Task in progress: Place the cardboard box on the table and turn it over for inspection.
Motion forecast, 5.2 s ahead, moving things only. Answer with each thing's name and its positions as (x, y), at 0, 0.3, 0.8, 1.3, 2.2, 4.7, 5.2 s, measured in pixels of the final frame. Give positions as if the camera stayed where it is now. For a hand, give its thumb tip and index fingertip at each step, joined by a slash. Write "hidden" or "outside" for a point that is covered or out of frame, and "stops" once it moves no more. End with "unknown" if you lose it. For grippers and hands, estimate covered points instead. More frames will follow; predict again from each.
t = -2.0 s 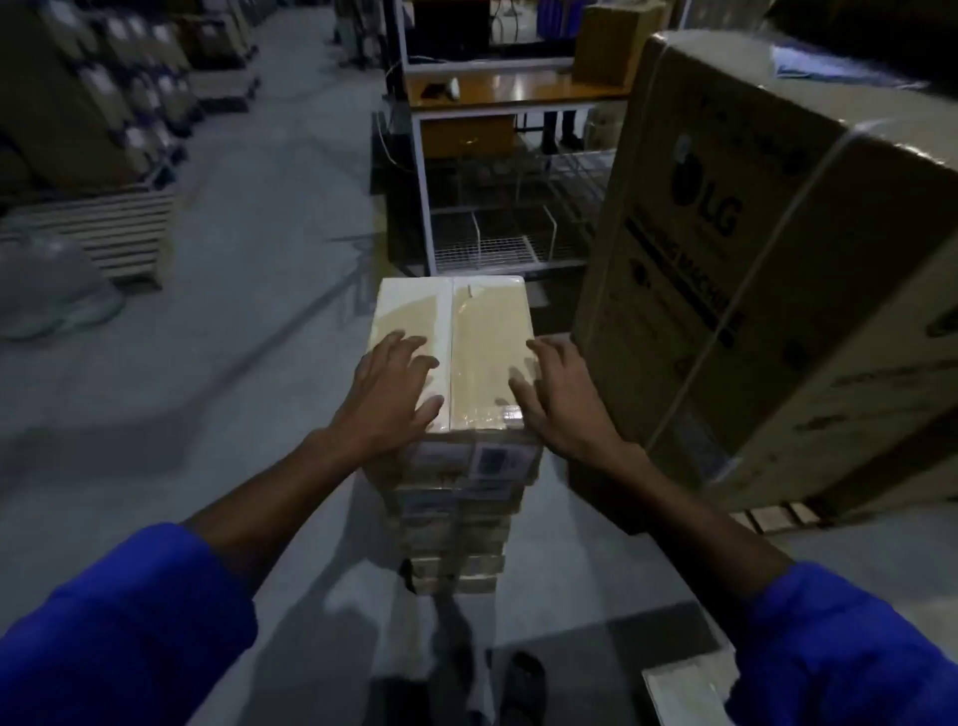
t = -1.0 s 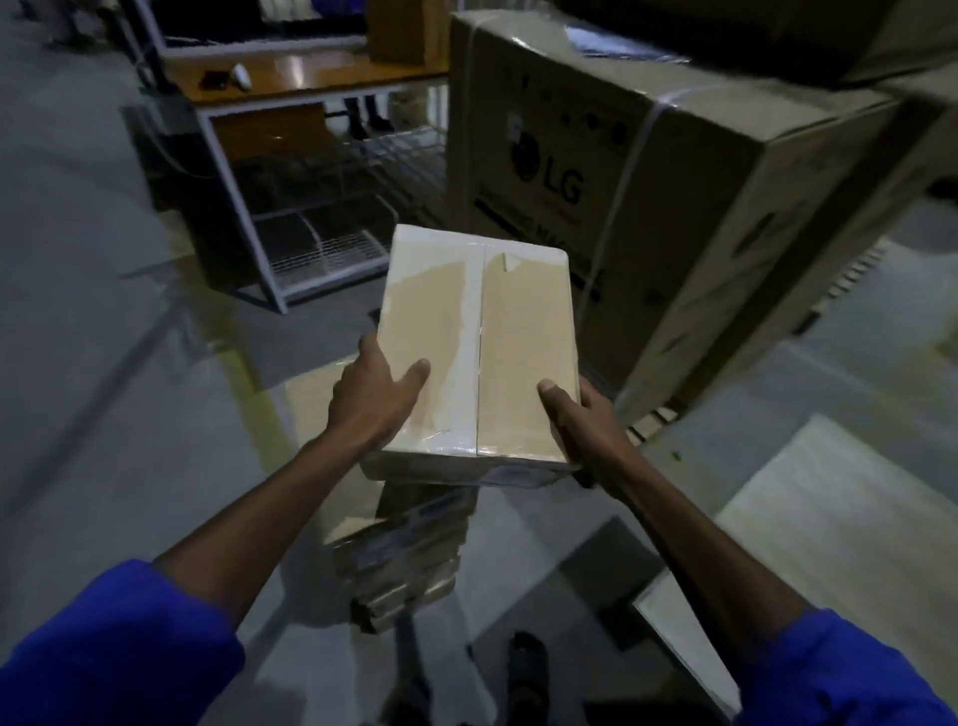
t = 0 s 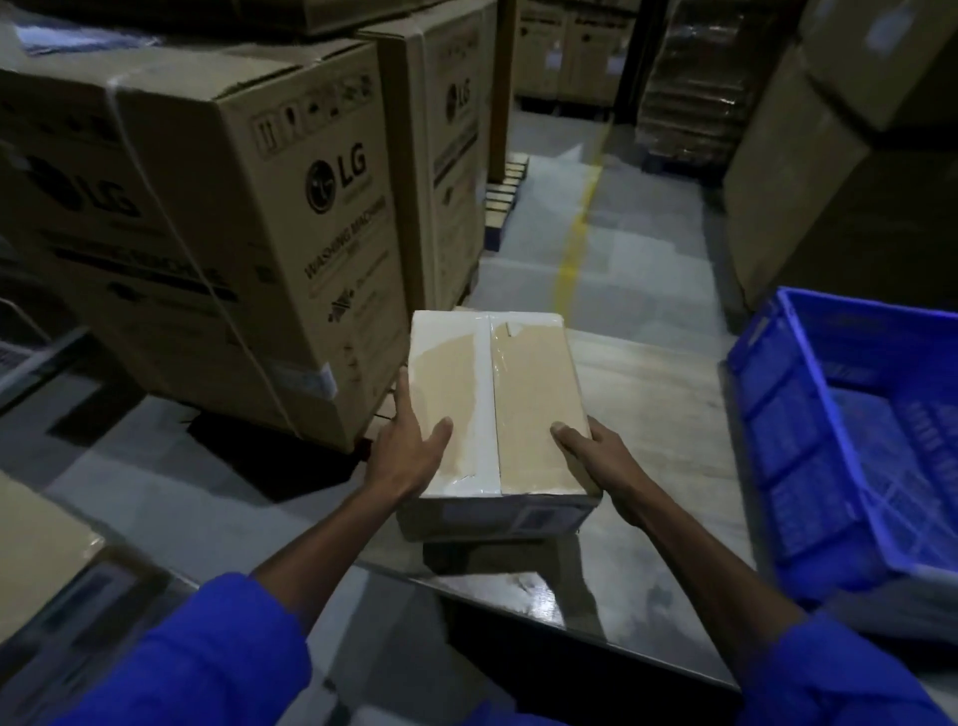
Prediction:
small torn PICO cardboard box: (495, 421) (538, 443) (574, 417) (578, 425) (570, 425) (568, 442) (560, 432)
left hand: (449, 418)/(400, 368) (488, 441)/(459, 410) (521, 440)/(504, 434) (507, 404)/(493, 388) (505, 390)/(485, 378) (477, 365)/(493, 385) (488, 392)/(481, 375)
right hand: (558, 424)/(560, 420) (595, 434)/(605, 420) (556, 471)/(572, 432) (596, 496)/(583, 432) (642, 425)/(657, 441) (702, 410)/(661, 430) (675, 408)/(655, 432)

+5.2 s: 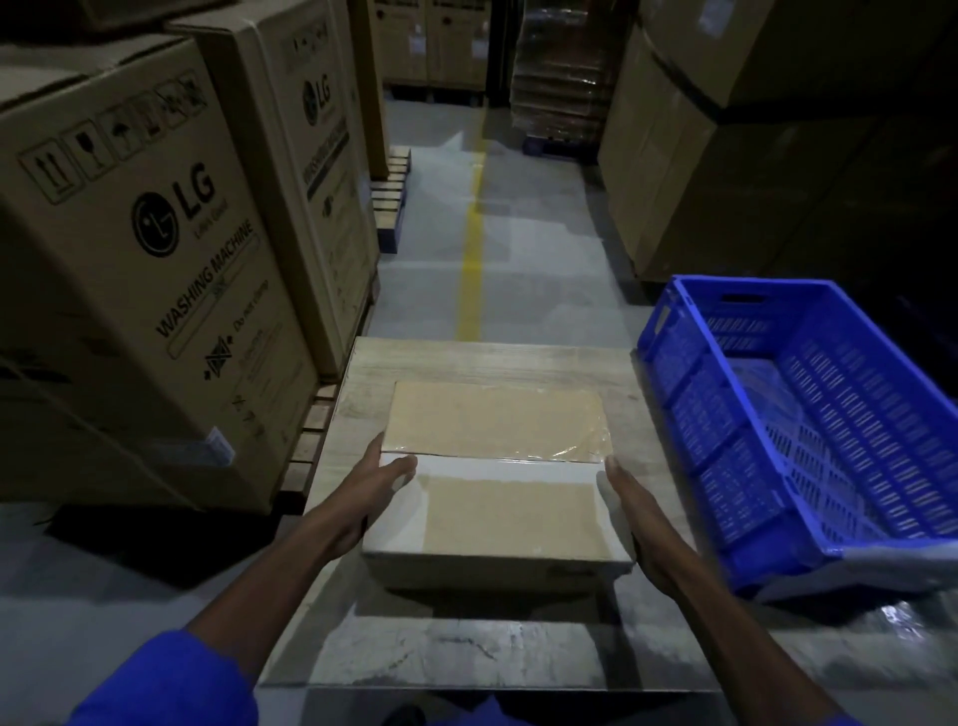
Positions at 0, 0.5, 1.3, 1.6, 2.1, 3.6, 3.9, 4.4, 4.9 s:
small torn PICO cardboard box: (498, 484) (505, 458) (518, 432) (484, 423) (511, 404) (489, 409) (492, 422) (479, 433) (459, 412)
left hand: (412, 453)/(401, 429) (354, 380)/(398, 389) (421, 407)/(398, 398) (376, 401)/(370, 393) (403, 385)/(418, 400) (357, 402)/(365, 389) (356, 356)/(397, 382) (378, 401)/(375, 413) (319, 399)/(335, 400)
right hand: (615, 448)/(594, 458) (667, 420)/(624, 418) (640, 448)/(617, 442) (610, 450)/(584, 459) (665, 399)/(624, 401) (638, 417)/(619, 429) (640, 421)/(615, 424) (585, 469)/(565, 488) (588, 437)/(569, 450)

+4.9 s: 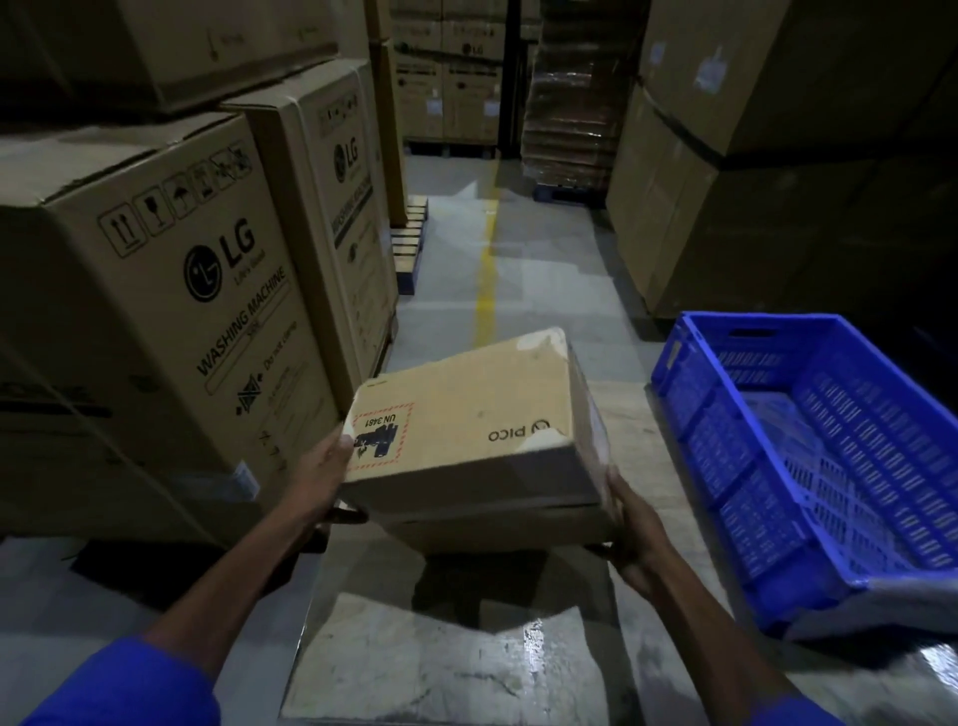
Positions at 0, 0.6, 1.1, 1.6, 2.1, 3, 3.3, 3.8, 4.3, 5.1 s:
small torn PICO cardboard box: (479, 443) (529, 441) (488, 443) (459, 429) (503, 442) (511, 495) (511, 496) (515, 467) (521, 484) (528, 461)
left hand: (349, 430)/(363, 432) (433, 384)/(473, 405) (408, 405)/(414, 406) (354, 385)/(360, 355) (382, 390)/(390, 414) (442, 470)/(427, 482) (442, 471)/(429, 478) (425, 418)/(418, 433) (411, 396)/(436, 424) (465, 446)/(422, 409)
right hand: (604, 466)/(586, 480) (624, 443)/(634, 422) (582, 474)/(579, 489) (589, 468)/(577, 502) (626, 436)/(602, 431) (569, 485)/(583, 477) (574, 489)/(583, 476) (622, 430)/(599, 448) (643, 416)/(621, 433) (591, 452)/(634, 412)

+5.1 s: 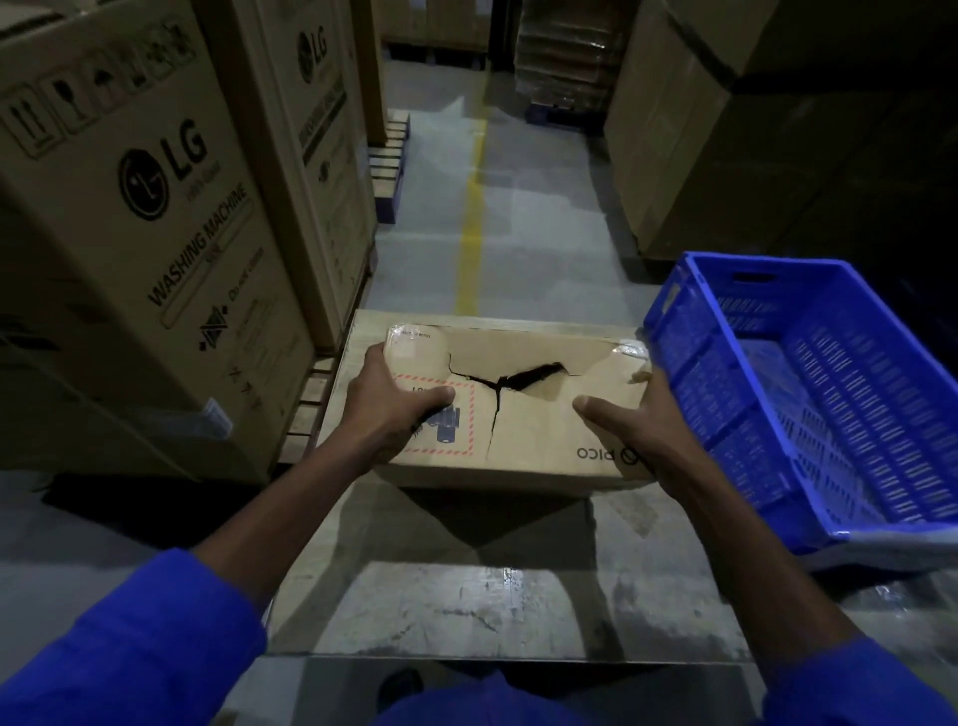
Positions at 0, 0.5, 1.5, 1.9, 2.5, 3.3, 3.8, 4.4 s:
small torn PICO cardboard box: (516, 409) (518, 406) (511, 431) (509, 431) (508, 429) (516, 393) (515, 412) (513, 407)
left hand: (450, 392)/(403, 351) (430, 358)/(398, 345) (416, 438)/(394, 404) (445, 410)/(415, 418) (447, 411)/(415, 404) (404, 335)/(404, 356) (463, 389)/(409, 361) (464, 373)/(415, 359)
right hand: (585, 401)/(632, 360) (642, 365)/(624, 362) (609, 439)/(614, 413) (565, 432)/(585, 419) (566, 435)/(582, 418) (622, 375)/(612, 384) (575, 401)/(620, 379) (571, 393)/(617, 371)

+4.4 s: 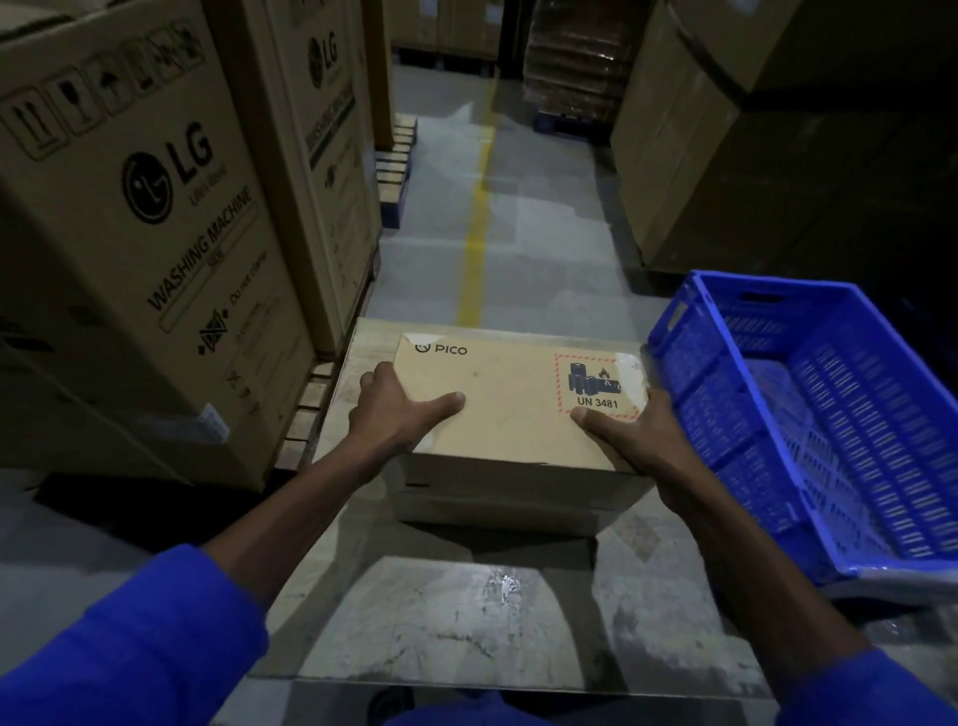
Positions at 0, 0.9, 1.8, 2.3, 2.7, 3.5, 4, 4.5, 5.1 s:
small torn PICO cardboard box: (516, 428) (530, 396) (502, 404) (489, 403) (453, 395) (523, 427) (477, 403) (508, 411) (508, 406)
left hand: (467, 393)/(417, 375) (417, 379)/(407, 371) (456, 358)/(441, 349) (436, 352)/(412, 351) (378, 352)/(356, 338) (432, 394)/(417, 397) (345, 390)/(350, 391) (372, 361)/(438, 389) (449, 356)/(441, 360)
right hand: (576, 415)/(622, 393) (693, 397)/(645, 410) (557, 376)/(602, 351) (624, 355)/(583, 370) (558, 458)/(543, 479) (659, 432)/(638, 432) (605, 436)/(581, 449) (653, 366)/(613, 379) (567, 365)/(597, 357)

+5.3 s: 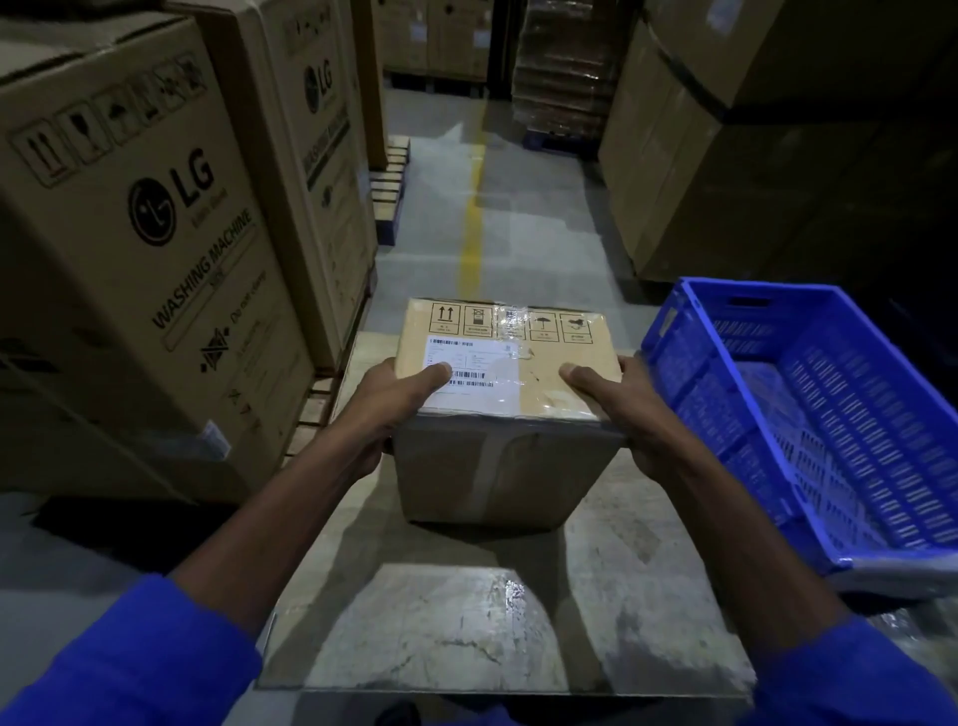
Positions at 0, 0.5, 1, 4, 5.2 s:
small torn PICO cardboard box: (506, 409) (505, 415) (520, 420) (860, 278) (789, 313)
left hand: (446, 361)/(439, 363) (376, 351)/(447, 389) (420, 352)/(457, 375) (787, 348)/(768, 328) (737, 358)/(710, 350)
right hand: (562, 370)/(594, 361) (602, 394)/(573, 414) (602, 404)/(579, 416) (896, 347)/(921, 321) (788, 385)/(853, 362)

